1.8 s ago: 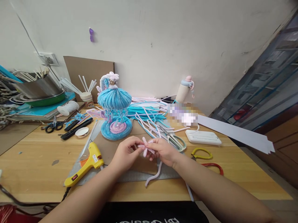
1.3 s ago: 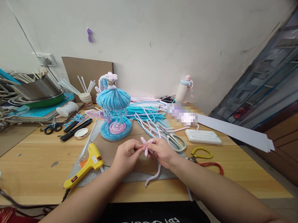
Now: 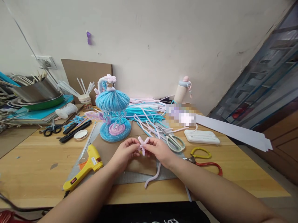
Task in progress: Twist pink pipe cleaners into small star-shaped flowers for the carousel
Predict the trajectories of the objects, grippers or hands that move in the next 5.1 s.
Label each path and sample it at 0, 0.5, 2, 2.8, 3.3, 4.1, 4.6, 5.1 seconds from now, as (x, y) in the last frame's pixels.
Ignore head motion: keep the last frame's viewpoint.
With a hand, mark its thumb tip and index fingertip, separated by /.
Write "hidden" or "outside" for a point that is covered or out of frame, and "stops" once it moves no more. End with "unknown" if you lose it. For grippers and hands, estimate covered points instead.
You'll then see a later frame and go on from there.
left hand: (141, 144)/(140, 144) (141, 145)/(139, 147) (142, 146)/(141, 145) (137, 146)/(137, 137) unknown
right hand: (142, 145)/(143, 149) (141, 145)/(140, 149) (143, 143)/(142, 148) (145, 140)/(147, 145) (146, 138)/(147, 145) (146, 143)/(147, 148) (150, 136)/(145, 143) (146, 140)/(146, 146)

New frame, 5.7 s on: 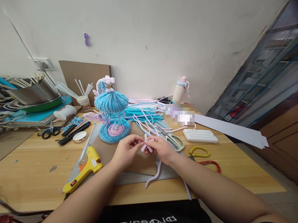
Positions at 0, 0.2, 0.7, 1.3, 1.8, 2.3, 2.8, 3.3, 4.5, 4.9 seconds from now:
pink pipe cleaner star flower: (146, 144) (146, 144) (148, 146) (143, 137) (140, 139) (140, 141) (140, 142) (140, 141) (147, 145) (146, 146)
left hand: (144, 142)/(143, 142) (144, 143)/(144, 142) (146, 146)/(145, 148) (141, 140)/(140, 139) (138, 136)/(137, 139) (143, 140)/(144, 145) (144, 142)/(143, 149) (144, 141)/(144, 145) (144, 144)/(145, 146) (142, 144)/(144, 147)
right hand: (144, 141)/(145, 146) (145, 142)/(145, 146) (147, 146)/(148, 148) (146, 140)/(143, 141) (145, 142)/(145, 139) (145, 140)/(146, 142) (144, 142)/(147, 146) (144, 142)/(144, 142) (144, 145)/(146, 149) (144, 145)/(145, 149)

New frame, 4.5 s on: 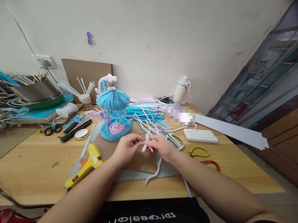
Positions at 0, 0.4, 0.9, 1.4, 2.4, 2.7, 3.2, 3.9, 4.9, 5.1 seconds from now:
pink pipe cleaner star flower: (147, 143) (147, 144) (148, 140) (145, 141) (147, 144) (147, 139) (144, 140) (140, 138) (132, 131) (132, 132)
left hand: (145, 143)/(145, 144) (143, 142)/(145, 145) (142, 137)/(142, 133) (142, 137)/(142, 137) (144, 143)/(145, 145) (142, 137)/(143, 135) (144, 138)/(143, 139) (142, 137)/(142, 142) (134, 131)/(134, 133) (134, 131)/(134, 133)
right hand: (145, 143)/(147, 147) (144, 143)/(146, 147) (146, 140)/(147, 144) (145, 140)/(144, 144) (145, 144)/(146, 147) (146, 139)/(146, 143) (145, 138)/(145, 142) (145, 140)/(146, 143) (160, 160)/(156, 155) (160, 170)/(159, 167)

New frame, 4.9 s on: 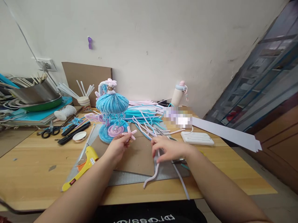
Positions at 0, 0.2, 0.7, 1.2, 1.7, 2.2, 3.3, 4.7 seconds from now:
pink pipe cleaner star flower: (130, 134) (131, 134) (137, 139) (139, 138) (138, 138) (138, 139) (143, 141) (144, 159)
bent pale pink pipe cleaner: (156, 174) (155, 173) (165, 142) (147, 134) (144, 138) (148, 146) (150, 159) hidden
left hand: (132, 133)/(132, 136) (133, 134)/(132, 136) (139, 140)/(139, 140) (136, 139)/(140, 137) (137, 138)/(139, 137) (140, 139)/(140, 140) (144, 143)/(144, 145) (145, 161)/(143, 165)
right hand: (158, 162)/(154, 158) (158, 172)/(157, 170) (162, 131)/(157, 128) (152, 140)/(144, 136) (151, 142)/(143, 138) (144, 146)/(142, 144) (143, 143)/(147, 149) (147, 158)/(148, 161)

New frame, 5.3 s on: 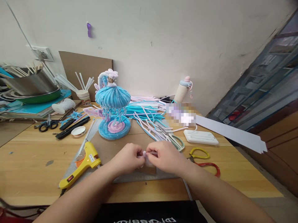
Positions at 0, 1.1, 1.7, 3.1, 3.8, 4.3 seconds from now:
pink pipe cleaner star flower: (145, 156) (139, 139) (141, 138) (143, 141) (145, 147) (145, 148)
left hand: (144, 158)/(142, 165) (141, 139)/(140, 144) (143, 138)/(142, 143) (145, 141)/(145, 145) (148, 148)/(147, 151) (147, 150)/(145, 153)
right hand: (150, 154)/(151, 159) (149, 148)/(139, 140) (148, 146)/(142, 143) (143, 144)/(144, 147) (145, 150)/(148, 153) (145, 152)/(148, 155)

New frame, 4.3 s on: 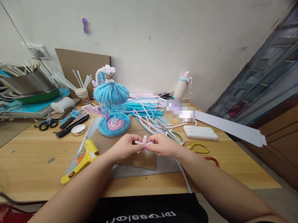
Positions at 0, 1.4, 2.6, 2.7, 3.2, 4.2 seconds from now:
pink pipe cleaner star flower: (144, 144) (143, 142) (139, 135) (139, 135) (139, 132) (144, 140)
left hand: (147, 146)/(145, 149) (143, 142)/(144, 142) (140, 137)/(139, 138) (141, 136)/(139, 137) (139, 132)/(141, 131) (146, 140)/(146, 141)
right hand: (144, 148)/(148, 151) (146, 142)/(146, 142) (146, 141)/(144, 141) (144, 141)/(141, 141) (146, 139)/(140, 137) (148, 138)/(148, 139)

